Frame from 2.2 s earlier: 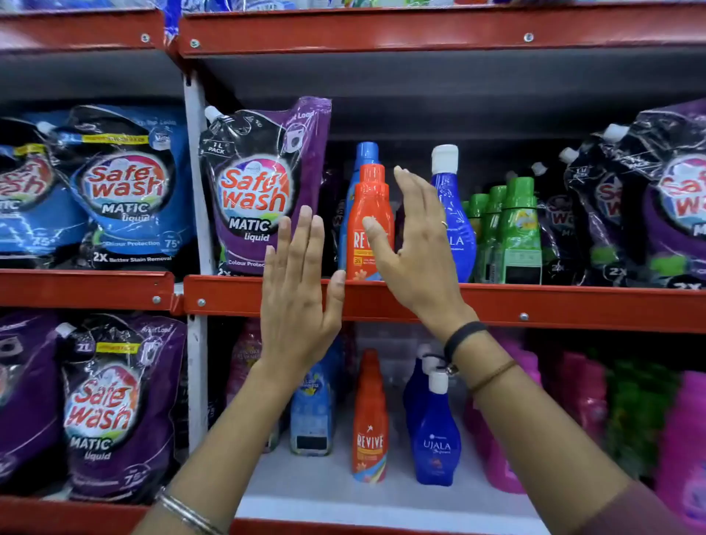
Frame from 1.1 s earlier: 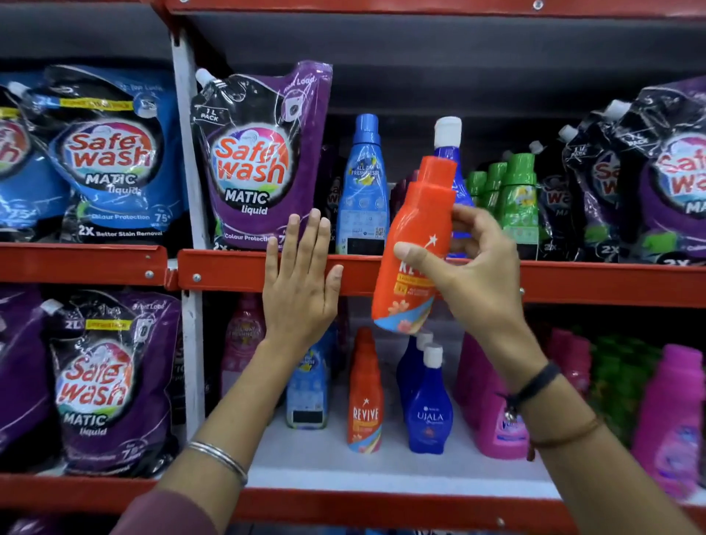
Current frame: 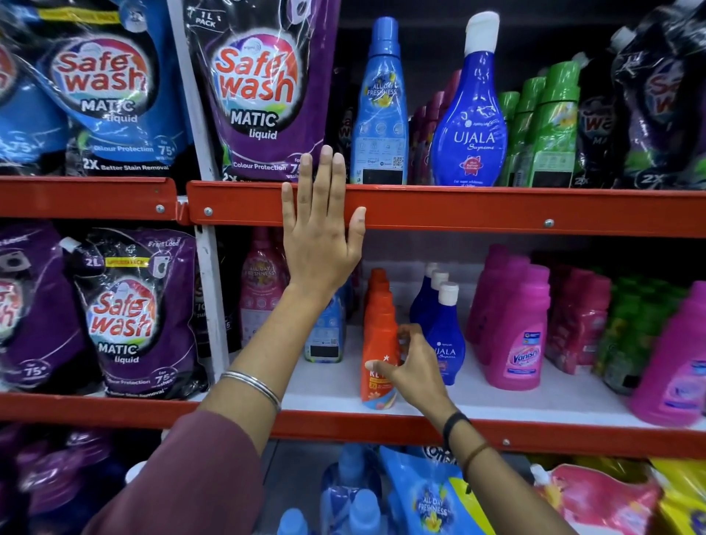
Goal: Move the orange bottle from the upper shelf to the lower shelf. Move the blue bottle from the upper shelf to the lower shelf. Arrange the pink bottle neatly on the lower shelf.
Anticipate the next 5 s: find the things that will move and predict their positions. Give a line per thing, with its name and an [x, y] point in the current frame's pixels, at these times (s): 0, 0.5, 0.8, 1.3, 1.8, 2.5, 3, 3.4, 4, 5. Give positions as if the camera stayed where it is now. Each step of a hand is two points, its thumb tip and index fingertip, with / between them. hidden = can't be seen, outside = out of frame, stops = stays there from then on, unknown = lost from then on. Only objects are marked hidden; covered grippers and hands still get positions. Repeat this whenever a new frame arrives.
blue Ujala bottle with white cap: [472, 110] [472, 110] [472, 110] [485, 107] [554, 158] [466, 348] [451, 357] stops
pink Vanish bottle: [677, 359] [677, 359] [677, 359] [677, 359] [677, 359] [677, 359] [677, 359] [677, 359] [690, 354] [552, 339]
left hand: [358, 202]/[333, 156] [369, 202]/[340, 155] [429, 205]/[402, 154] [431, 204]/[407, 156] [432, 204]/[408, 155] [432, 204]/[408, 155] [431, 205]/[408, 158] [477, 197]/[451, 149] [491, 199]/[475, 150] [491, 200]/[472, 153]
right hand: [365, 363]/[393, 331] [424, 291]/[452, 264] [487, 157]/[517, 134] [461, 129]/[489, 101] [528, 176]/[553, 145] [455, 362]/[473, 335] [443, 370]/[455, 343] [539, 342]/[557, 327] [654, 361]/outside [518, 349]/[575, 339]

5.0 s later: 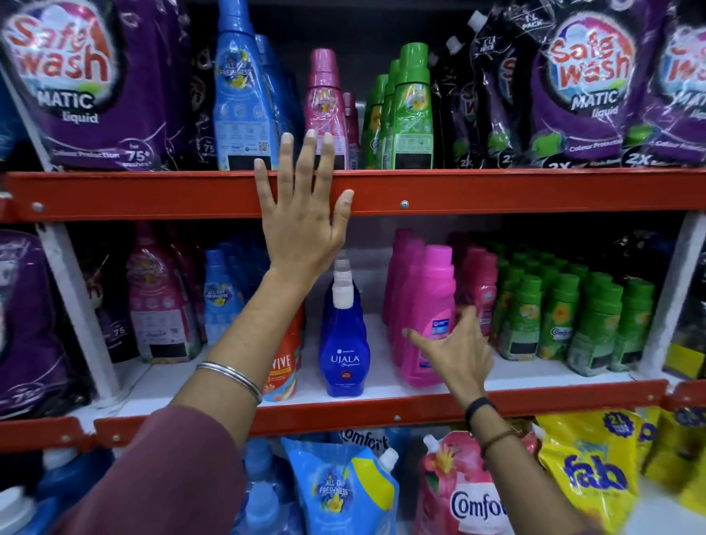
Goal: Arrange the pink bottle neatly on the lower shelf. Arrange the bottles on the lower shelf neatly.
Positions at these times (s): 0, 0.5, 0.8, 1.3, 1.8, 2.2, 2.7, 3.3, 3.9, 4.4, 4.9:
left hand: [347, 184]/[322, 136] [347, 184]/[324, 136] [348, 203]/[327, 158] [419, 331]/[415, 304] [426, 338]/[424, 312] [418, 334]/[421, 312] [349, 353]/[352, 322] [319, 345]/[336, 326] [244, 364]/[264, 332] [220, 349]/[255, 330] [222, 350]/[252, 330]
right hand: [402, 329]/[456, 315] [401, 338]/[454, 328] [411, 331]/[455, 330] [485, 334]/[458, 326] [484, 331]/[457, 324] [484, 334]/[451, 324] [429, 364]/[410, 339] [391, 341]/[363, 339] [348, 366]/[334, 345] [297, 346]/[286, 337] [301, 346]/[289, 341]

